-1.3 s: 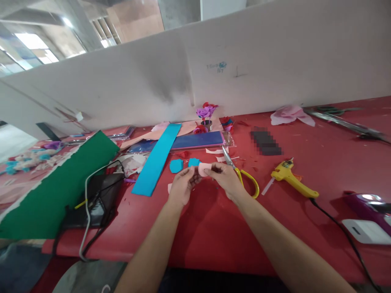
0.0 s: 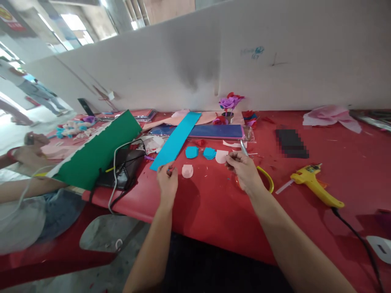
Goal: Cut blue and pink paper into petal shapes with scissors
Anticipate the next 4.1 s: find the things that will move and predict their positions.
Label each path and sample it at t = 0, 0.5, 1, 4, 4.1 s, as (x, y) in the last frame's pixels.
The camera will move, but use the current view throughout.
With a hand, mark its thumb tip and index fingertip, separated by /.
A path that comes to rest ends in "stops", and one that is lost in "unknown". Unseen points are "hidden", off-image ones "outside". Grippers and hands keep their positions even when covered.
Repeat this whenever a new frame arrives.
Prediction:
scissors with yellow and orange handles: (254, 167) (254, 167) (261, 166) (226, 158) (226, 158)
pink paper petal: (216, 156) (222, 153) (217, 150) (209, 143) (211, 144)
pink paper petal: (221, 156) (236, 160) stops
left hand: (179, 167)/(178, 162) (229, 154)/(225, 154) (224, 150)/(220, 150) (214, 141)/(213, 142) (216, 142)/(215, 143)
right hand: (225, 157)/(228, 158) (241, 160)/(235, 153) (260, 179)/(263, 163) (228, 165)/(225, 164) (229, 165)/(225, 163)

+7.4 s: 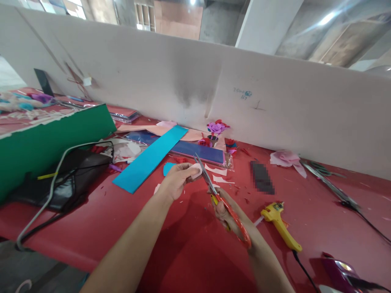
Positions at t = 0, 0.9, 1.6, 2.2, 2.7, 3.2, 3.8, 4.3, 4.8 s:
pink paper petal: (195, 170) (194, 167) (192, 164) (190, 163) (189, 163) (188, 163) (188, 164) (188, 165) (190, 168)
left hand: (201, 169)/(199, 172) (200, 168)/(198, 168) (196, 166)/(194, 165) (194, 165)/(193, 163) (194, 163)/(192, 163) (192, 163)/(190, 163) (193, 165)/(192, 165) (192, 165)/(191, 167) (197, 168)/(195, 168)

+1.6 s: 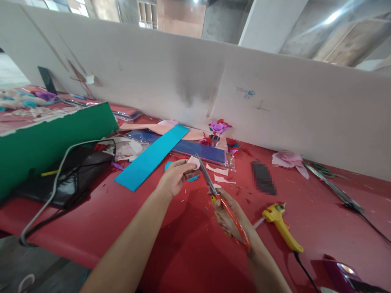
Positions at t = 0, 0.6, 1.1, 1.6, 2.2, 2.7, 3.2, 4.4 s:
pink paper petal: (194, 163) (192, 162) (191, 162) (190, 162) (190, 163) (190, 164) (192, 167) (201, 177)
left hand: (198, 165)/(196, 164) (196, 164)/(195, 163) (196, 162)/(194, 163) (194, 162)/(192, 162) (195, 164)/(194, 164) (195, 164)/(193, 166) (199, 167)/(197, 167) (205, 177)/(203, 179)

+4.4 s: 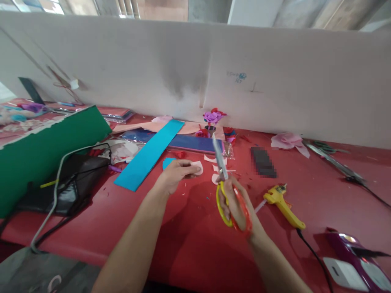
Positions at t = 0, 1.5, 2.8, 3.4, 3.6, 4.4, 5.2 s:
pink paper petal: (197, 168) hidden (160, 182) (161, 182) (162, 183) (200, 177) (200, 178)
pink paper petal: (215, 178) (215, 178) (205, 178) (202, 179) stops

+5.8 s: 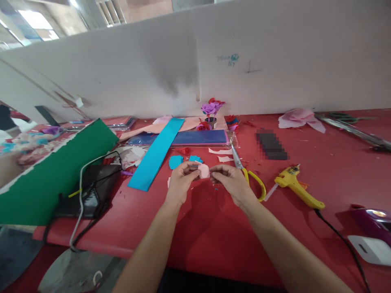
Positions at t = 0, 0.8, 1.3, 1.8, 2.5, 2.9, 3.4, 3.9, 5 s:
pink paper petal: (203, 171) (213, 169) (204, 171) (165, 169) (194, 162) (193, 161) (193, 162) (164, 165) hidden
pink paper petal: (205, 172) (212, 187) (212, 187) (210, 189) (212, 184) (212, 185) (213, 178) (215, 173) (206, 173)
left hand: (201, 170)/(200, 164) (207, 175)/(208, 172) (200, 169)/(200, 172) (162, 169)/(162, 171) (191, 161)/(191, 162) (192, 161)/(192, 163) (191, 160)/(191, 163) (160, 167)/(159, 169) unknown
right hand: (213, 174)/(210, 171) (215, 168)/(214, 168) (221, 170)/(217, 164) (211, 180)/(211, 175) (211, 185)/(211, 181) (210, 184)/(214, 186) (211, 178)/(214, 180) (218, 168)/(215, 168) (212, 172)/(213, 171)

